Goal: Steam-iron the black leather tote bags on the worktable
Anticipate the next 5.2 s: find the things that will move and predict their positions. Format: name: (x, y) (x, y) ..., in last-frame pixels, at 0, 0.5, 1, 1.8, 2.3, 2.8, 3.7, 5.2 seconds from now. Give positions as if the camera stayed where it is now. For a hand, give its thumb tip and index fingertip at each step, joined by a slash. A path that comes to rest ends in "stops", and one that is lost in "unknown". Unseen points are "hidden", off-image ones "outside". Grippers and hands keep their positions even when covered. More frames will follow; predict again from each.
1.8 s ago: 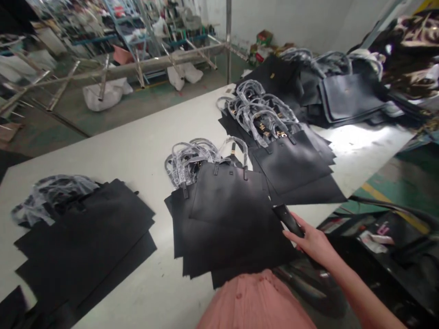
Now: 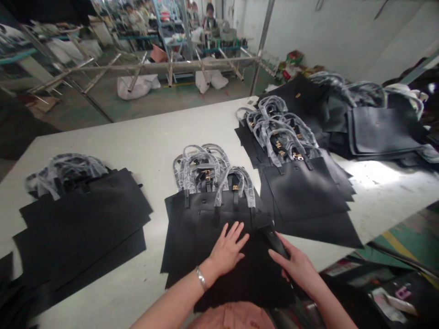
black handheld steamer nozzle with hose: (276, 243) (272, 242) (278, 238) (288, 235) (292, 216) (251, 244) (223, 235) (196, 224)
black leather tote bag with wrapped handles: (237, 249) hidden hidden (236, 261) (237, 260) (238, 259) (240, 251) (247, 245)
right hand: (273, 249)/(276, 234) (266, 243)/(267, 232) (273, 242)/(275, 227) (280, 234)/(284, 223) (283, 213)/(289, 205) (251, 254)/(252, 235) (221, 244)/(223, 227) (193, 230)/(199, 212)

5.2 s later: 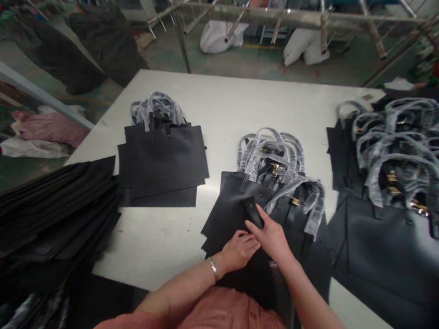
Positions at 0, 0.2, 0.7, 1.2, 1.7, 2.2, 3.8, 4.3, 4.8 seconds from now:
black handheld steamer nozzle with hose: (254, 217) (272, 222) (265, 239) (267, 238) (254, 224) (250, 212) hidden hidden (319, 274)
black leather tote bag with wrapped handles: (278, 256) (278, 257) (275, 260) (276, 264) (275, 261) (275, 255) (299, 212) (314, 207) (287, 271)
left hand: (253, 251)/(260, 247) (247, 231)/(251, 225) (241, 213)/(246, 216) (237, 212)/(242, 213) (240, 230)/(241, 225) (240, 229)/(240, 224) (280, 221)/(278, 222) (258, 212)/(261, 209) (291, 245)/(289, 246)
right hand: (252, 222)/(259, 205) (267, 229)/(274, 211) (263, 249)/(269, 227) (264, 249)/(269, 229) (251, 232)/(257, 215) (250, 219)/(257, 204) unknown

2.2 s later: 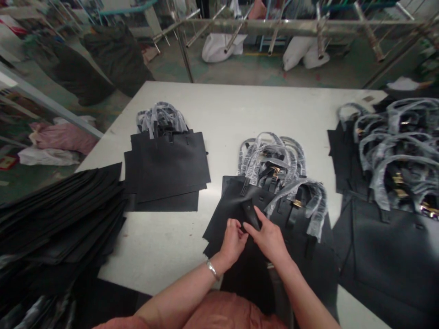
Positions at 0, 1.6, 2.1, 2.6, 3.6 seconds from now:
black handheld steamer nozzle with hose: (251, 216) hidden hidden (322, 280) (340, 305)
black leather tote bag with wrapped handles: (278, 260) (301, 216) (314, 211) (289, 276) (294, 289)
left hand: (242, 234)/(241, 228) (282, 225)/(280, 226) (258, 216)/(262, 212) (293, 250)/(291, 250) (297, 278)/(288, 263)

